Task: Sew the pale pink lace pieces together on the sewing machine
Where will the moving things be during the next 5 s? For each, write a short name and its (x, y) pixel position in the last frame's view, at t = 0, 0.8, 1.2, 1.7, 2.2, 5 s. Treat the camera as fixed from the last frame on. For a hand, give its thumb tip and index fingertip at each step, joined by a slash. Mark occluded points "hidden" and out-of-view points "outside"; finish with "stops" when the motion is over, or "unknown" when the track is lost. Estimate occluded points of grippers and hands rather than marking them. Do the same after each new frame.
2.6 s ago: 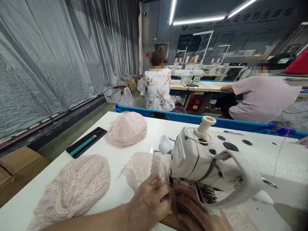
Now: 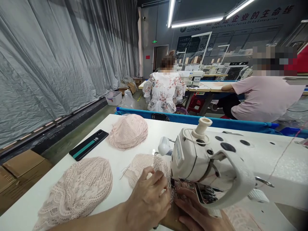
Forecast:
left hand: (172, 196)/(168, 195) (162, 188)/(166, 195) (168, 194)/(166, 201) (174, 204)/(170, 198) (172, 200)/(168, 199) (170, 198)/(170, 201)

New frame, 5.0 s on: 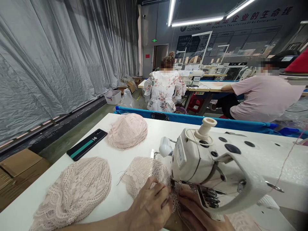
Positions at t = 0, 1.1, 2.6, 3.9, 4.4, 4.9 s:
left hand: (171, 200)/(170, 203) (171, 199)/(170, 201) (171, 199)/(170, 199) (174, 214)/(172, 198) (176, 223)/(171, 200) (178, 226)/(173, 199)

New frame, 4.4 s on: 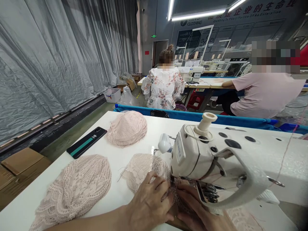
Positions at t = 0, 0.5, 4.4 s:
left hand: (176, 218)/(171, 196) (177, 220)/(172, 194) (169, 198)/(165, 199)
right hand: (182, 209)/(179, 194) (181, 208)/(178, 191) (178, 221)/(173, 205)

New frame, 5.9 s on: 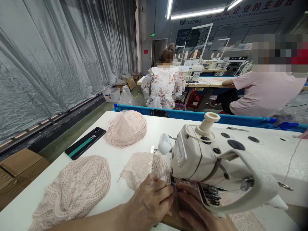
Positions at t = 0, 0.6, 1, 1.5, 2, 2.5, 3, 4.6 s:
left hand: (176, 210)/(173, 197) (180, 213)/(174, 195) (180, 213)/(175, 196) (177, 211)/(172, 196) (175, 205)/(174, 196) (176, 207)/(175, 195) (168, 190)/(176, 194) (174, 202)/(173, 195)

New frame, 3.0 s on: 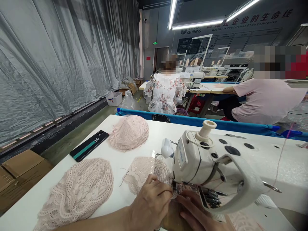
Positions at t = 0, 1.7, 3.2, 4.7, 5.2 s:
left hand: (170, 194)/(177, 199) (176, 208)/(175, 200) (179, 218)/(175, 199) (178, 215)/(173, 201) (179, 214)/(173, 201)

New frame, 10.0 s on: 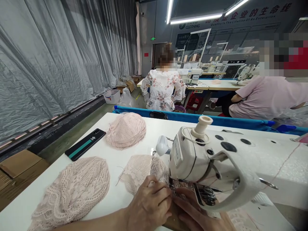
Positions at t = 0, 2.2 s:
pale pink lace cup piece: (147, 169) (150, 185)
left hand: (173, 204)/(173, 200) (162, 180)/(158, 171)
right hand: (186, 206)/(174, 197) (205, 209)/(205, 193)

